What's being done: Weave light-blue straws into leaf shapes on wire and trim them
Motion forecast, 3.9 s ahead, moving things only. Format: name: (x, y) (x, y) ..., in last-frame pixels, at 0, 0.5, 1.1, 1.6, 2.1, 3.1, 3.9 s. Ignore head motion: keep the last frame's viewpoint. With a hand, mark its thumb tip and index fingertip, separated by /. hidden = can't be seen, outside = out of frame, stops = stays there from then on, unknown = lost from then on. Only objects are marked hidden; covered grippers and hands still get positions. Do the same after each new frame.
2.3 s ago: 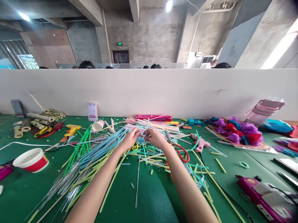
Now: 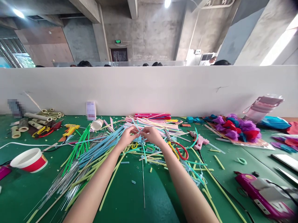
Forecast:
light-blue woven leaf on wire stem: (140, 138) (141, 135) (140, 130) (140, 128) (138, 128) (126, 130) (124, 112)
left hand: (142, 134)/(139, 130) (136, 129)/(134, 129) (131, 128)/(129, 128) (129, 128)/(127, 129) (128, 128)/(125, 128) (127, 125)/(129, 121) (127, 112)/(122, 112)
right hand: (139, 133)/(141, 135) (147, 127)/(148, 130) (156, 126)/(157, 129) (158, 128)/(159, 129) (158, 128)/(159, 129) (146, 116)/(145, 119) (143, 114)/(141, 121)

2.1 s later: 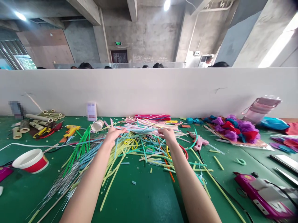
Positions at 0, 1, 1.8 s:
light-blue woven leaf on wire stem: (138, 129) (126, 131) (125, 113)
left hand: (129, 129)/(126, 129) (128, 126)/(129, 122) (128, 113)/(123, 113)
right hand: (158, 129)/(159, 130) (146, 117)/(145, 120) (143, 115)/(141, 122)

